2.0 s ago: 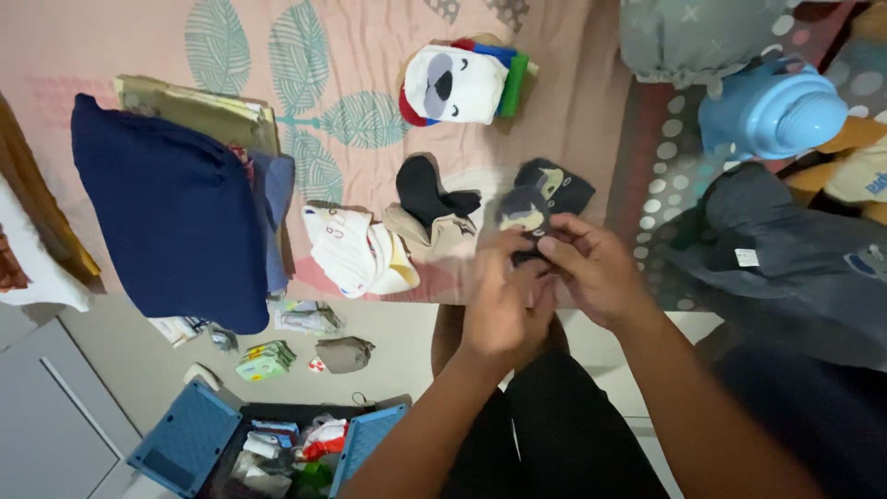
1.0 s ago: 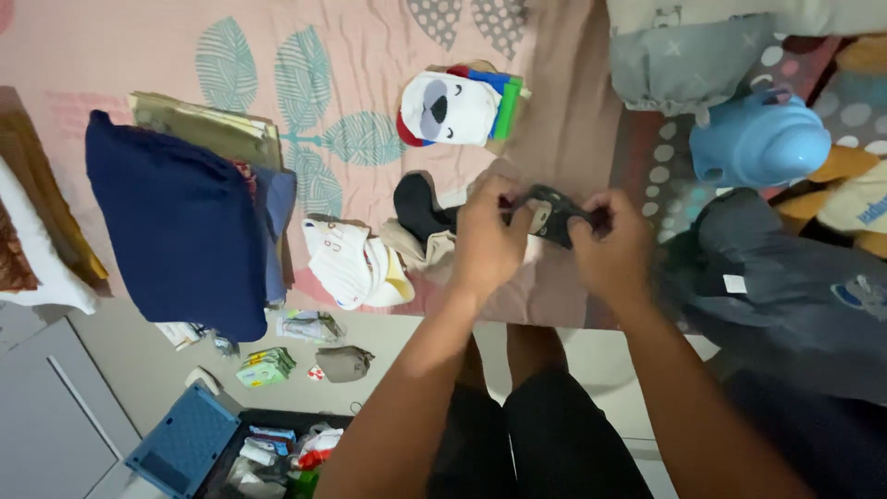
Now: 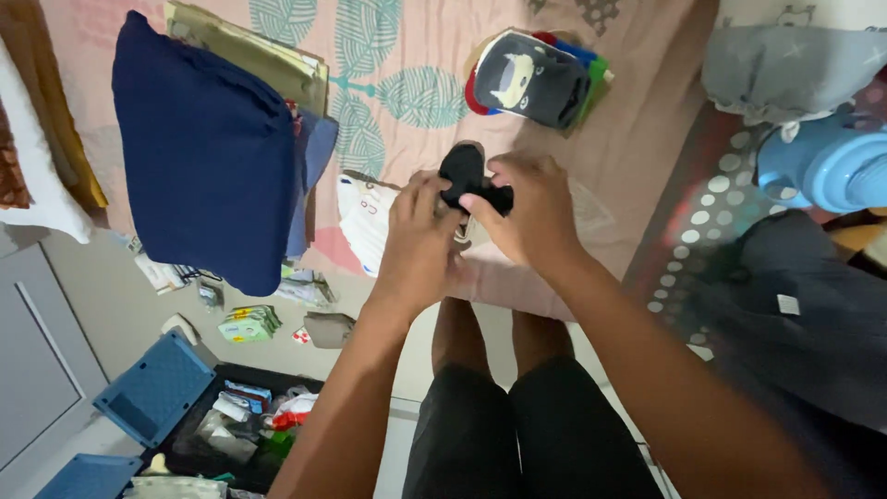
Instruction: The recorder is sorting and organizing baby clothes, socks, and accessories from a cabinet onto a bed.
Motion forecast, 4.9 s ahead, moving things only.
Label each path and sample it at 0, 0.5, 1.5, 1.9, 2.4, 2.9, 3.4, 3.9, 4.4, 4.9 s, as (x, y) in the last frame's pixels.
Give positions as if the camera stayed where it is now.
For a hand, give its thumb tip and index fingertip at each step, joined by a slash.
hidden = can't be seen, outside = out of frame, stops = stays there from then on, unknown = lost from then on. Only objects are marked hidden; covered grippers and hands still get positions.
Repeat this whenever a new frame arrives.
dark gray cat-print sock: (534, 79) (534, 79) (534, 79) (565, 83) (557, 60) outside (354, 68) (557, 71) (543, 66) (543, 66)
white bear-face socks: hidden hidden hidden hidden (558, 94) (469, 8) (397, 67) hidden hidden hidden
black socks: (470, 177) (556, 175) (483, 229) (575, 209) (623, 159) (661, 57) (614, 83) (573, 105) (539, 124) (539, 124)
beige socks: (459, 238) (487, 252) (457, 203) (516, 163) (603, 104) (711, 31) (511, 69) (490, 62) stops
white bus-print bib: (364, 219) (364, 219) (364, 219) (364, 219) (364, 219) (364, 219) (364, 219) (364, 219) (373, 218) (402, 209)
yellow scalloped bib: (430, 256) (430, 256) (430, 256) (430, 256) (430, 256) (430, 256) (430, 256) (430, 256) (419, 252) (414, 288)
left hand: (449, 253)/(459, 221) (457, 254)/(474, 233) (468, 210)/(468, 188) (536, 115)/(554, 55) (549, 112)/(556, 52) (457, 46)/(459, 41) (401, 107)/(400, 101) (536, 118)/(537, 69) (363, 233)/(334, 213) (353, 237)/(352, 201)
right hand: (473, 199)/(490, 170) (565, 175)/(569, 162) (482, 242)/(491, 215) (578, 209)/(581, 194) (645, 166)/(646, 138) (666, 92)/(693, 57) (527, 124)/(512, 89) (604, 153)/(614, 116) (468, 224)/(463, 194) (420, 207)/(408, 205)

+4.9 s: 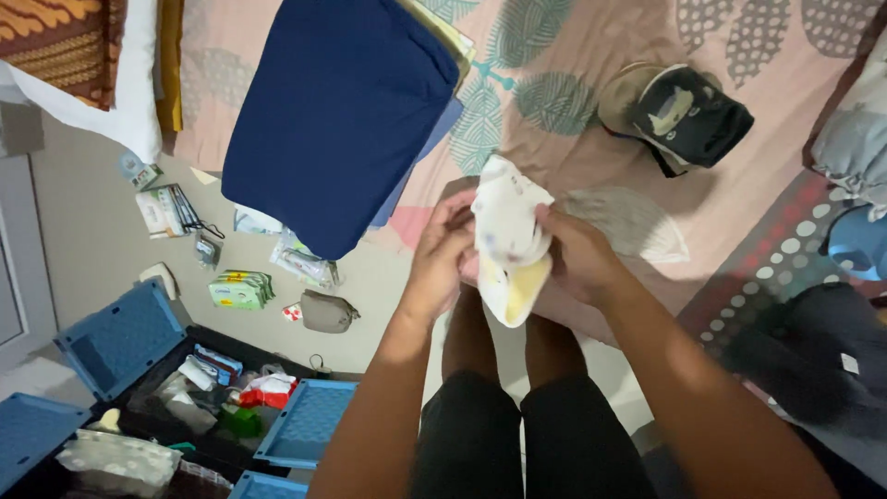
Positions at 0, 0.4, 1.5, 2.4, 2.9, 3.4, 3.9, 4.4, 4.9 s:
white bus-print bib: (510, 211) (522, 195) (515, 147) (508, 171) (499, 177) (506, 173) stops
yellow scalloped bib: (514, 288) (517, 268) (513, 261) (513, 261) (513, 261) (523, 272) (569, 261) (605, 274) (605, 247)
left hand: (476, 227)/(476, 193) (509, 236)/(490, 211) (474, 192)/(475, 185) (474, 194)/(460, 184) (472, 195)/(449, 173) (494, 279)/(492, 259) (516, 265)/(520, 216) (521, 239)/(528, 220) (521, 250)/(510, 242)
right hand: (537, 213)/(515, 208) (551, 218)/(533, 200) (535, 134)/(557, 126) (492, 223)/(492, 220) (519, 157)/(556, 122) (538, 274)/(544, 254) (574, 312)/(580, 299) (635, 288)/(646, 277) (644, 246)/(639, 253)

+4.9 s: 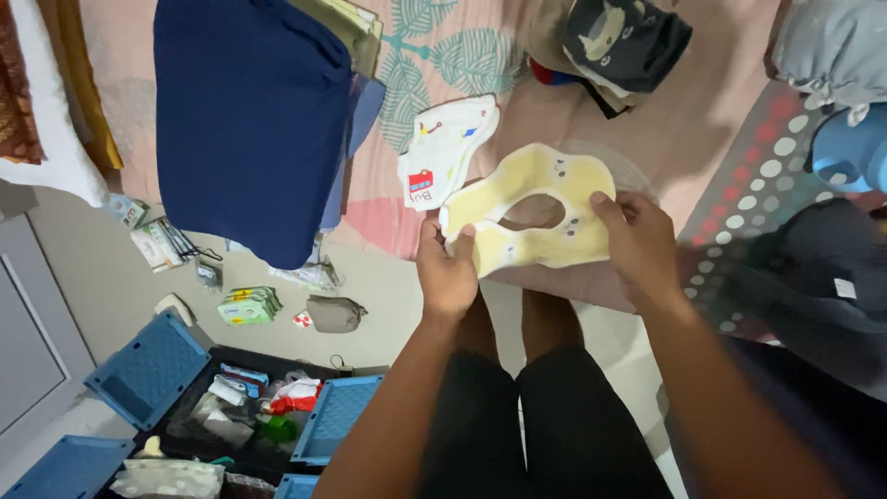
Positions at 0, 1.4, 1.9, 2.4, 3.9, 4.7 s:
white bus-print bib: (443, 148) (443, 148) (443, 148) (443, 148) (443, 148) (459, 138)
yellow scalloped bib: (529, 212) (572, 228) (569, 221) (575, 220) (504, 197) (524, 174)
left hand: (470, 226)/(460, 219) (478, 234)/(488, 222) (502, 218)/(489, 176) (498, 233)/(498, 210) (512, 198)/(508, 178) (445, 159)/(422, 148)
right hand: (599, 198)/(598, 206) (671, 210)/(648, 214) (623, 205)/(642, 184) (626, 204)/(650, 176) (516, 234)/(522, 191) (529, 179)/(537, 161)

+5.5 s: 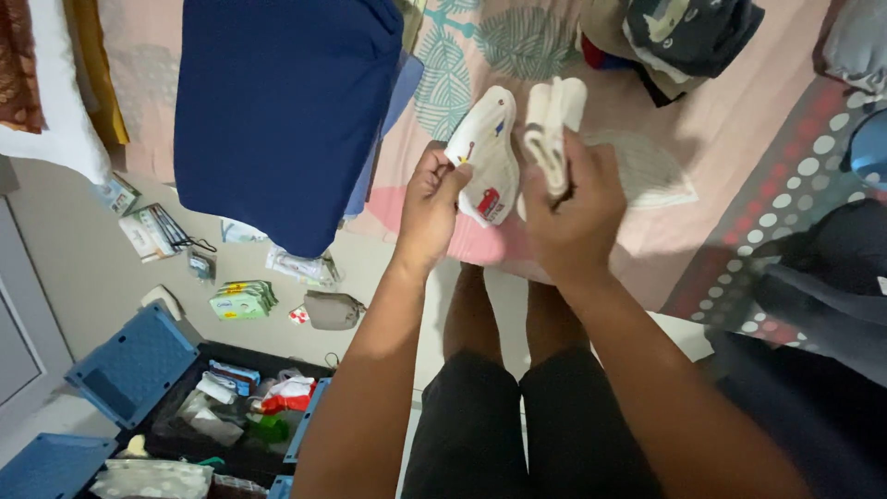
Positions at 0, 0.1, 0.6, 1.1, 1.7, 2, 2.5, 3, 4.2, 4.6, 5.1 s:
white bus-print bib: (486, 155) (479, 127) (494, 160) (520, 109) (511, 122) stops
yellow scalloped bib: (552, 136) (512, 135) (500, 152) (518, 99) (509, 115) stops
blue patterned cloth in plastic bag: hidden hidden hidden (250, 193) (250, 193) (250, 193) (250, 193) (248, 182) (161, 266) (268, 110) (275, 111)
white knit cap: hidden hidden hidden (242, 214) (242, 214) (242, 214) (242, 214) (243, 215) (224, 299) (214, 285) (213, 317)
blue-trimmed pocket bib: hidden hidden hidden hidden (239, 231) (239, 231) (239, 231) (237, 235) (199, 294) (176, 283) (147, 287)
left hand: (466, 168)/(468, 164) (473, 167)/(476, 161) (482, 160)/(488, 131) (463, 158)/(419, 122) (346, 369)/(344, 356) (327, 357)/(331, 348) (253, 317)/(255, 316) (233, 226)/(244, 244) (198, 320)/(212, 300) (178, 316)/(192, 298) (129, 333)/(151, 312)
right hand: (530, 176)/(550, 129) (502, 181)/(521, 131) (512, 161)/(532, 119) (509, 104)/(547, 70) (381, 321)/(383, 312) (348, 302)/(356, 290) (241, 243)/(248, 238) (236, 190)/(245, 173) (118, 277)/(104, 260) (290, 196)/(293, 189) (115, 337)/(121, 322)

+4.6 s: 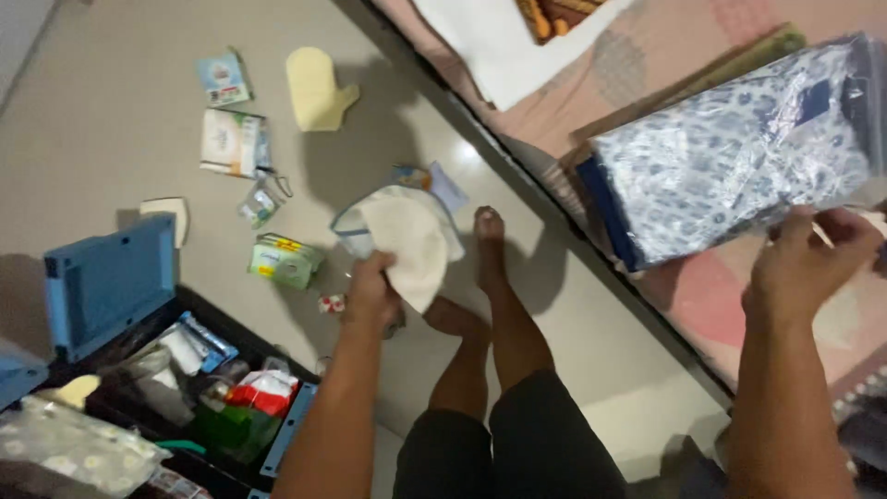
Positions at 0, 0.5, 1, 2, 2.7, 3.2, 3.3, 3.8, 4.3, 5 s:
white knit cap: (409, 243) (486, 280) (550, 256) (750, 165) stops
blue-trimmed pocket bib: (377, 222) (442, 220) (394, 233) (661, 350) outside (865, 346) (854, 345) outside (869, 325) (841, 328)
left hand: (392, 259)/(399, 245) (439, 261)/(445, 248) (363, 259)/(361, 225) (578, 309)/(649, 318) outside (820, 343)/(833, 329) (816, 333)/(811, 305) (825, 322)/(816, 316) (836, 320)/(819, 321) (834, 324)/(828, 321)
right hand: (804, 230)/(831, 229) (488, 263)/(491, 250) (548, 200)/(527, 222) (734, 380)/(712, 360) outside outside outside outside (882, 361)/(884, 343) outside/(881, 342)

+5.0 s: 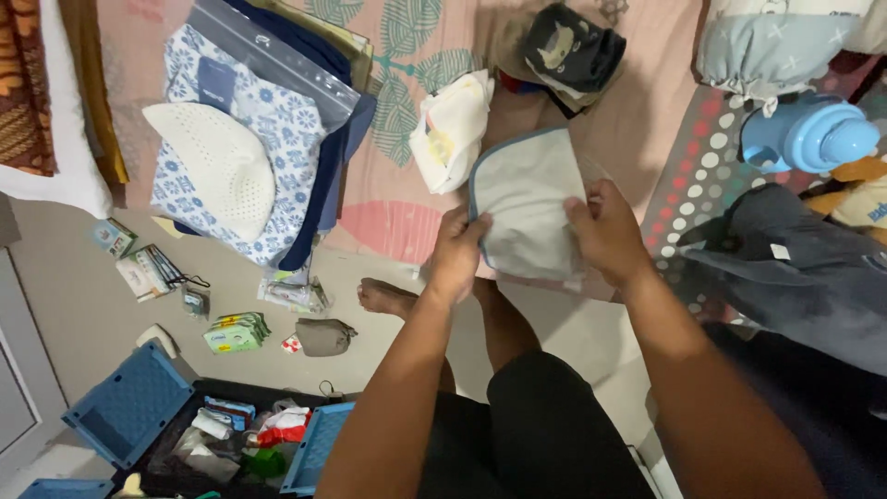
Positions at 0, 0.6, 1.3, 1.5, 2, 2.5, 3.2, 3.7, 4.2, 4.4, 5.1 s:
blue-trimmed pocket bib: (529, 204) (506, 222) (416, 172) (399, 180) (333, 241) hidden hidden hidden hidden hidden hidden
colorful baby-picture packet: (270, 237) (270, 237) (270, 237) (270, 237) (270, 237) (270, 237) (242, 268) (228, 313) (235, 326) (203, 317) (171, 285)
small teal baby item: (280, 269) (280, 269) (280, 269) (280, 269) (280, 269) (273, 260) (240, 258) (226, 316) (152, 262) (150, 260) (141, 256)
small light blue box: (114, 237) (114, 237) (114, 237) hidden hidden hidden hidden hidden hidden hidden (134, 276)
left hand: (488, 216)/(498, 209) (472, 246)/(462, 232) (362, 282)/(371, 278) (332, 339)/(343, 338) (263, 359)/(273, 359) (269, 307)/(274, 305) (256, 299)/(257, 312) (228, 317)/(235, 314) (219, 340)/(223, 340) (185, 331)/(184, 336) (146, 303)/(156, 300)
right hand: (569, 202)/(579, 194) (539, 209)/(541, 181) (401, 172)/(402, 142) (394, 229)/(405, 208) (306, 305)/(315, 297) (267, 273)/(268, 248) (237, 272)/(228, 256) (221, 323)/(210, 324) (154, 274)/(158, 266) (127, 257)/(126, 243) (138, 268)/(141, 262)

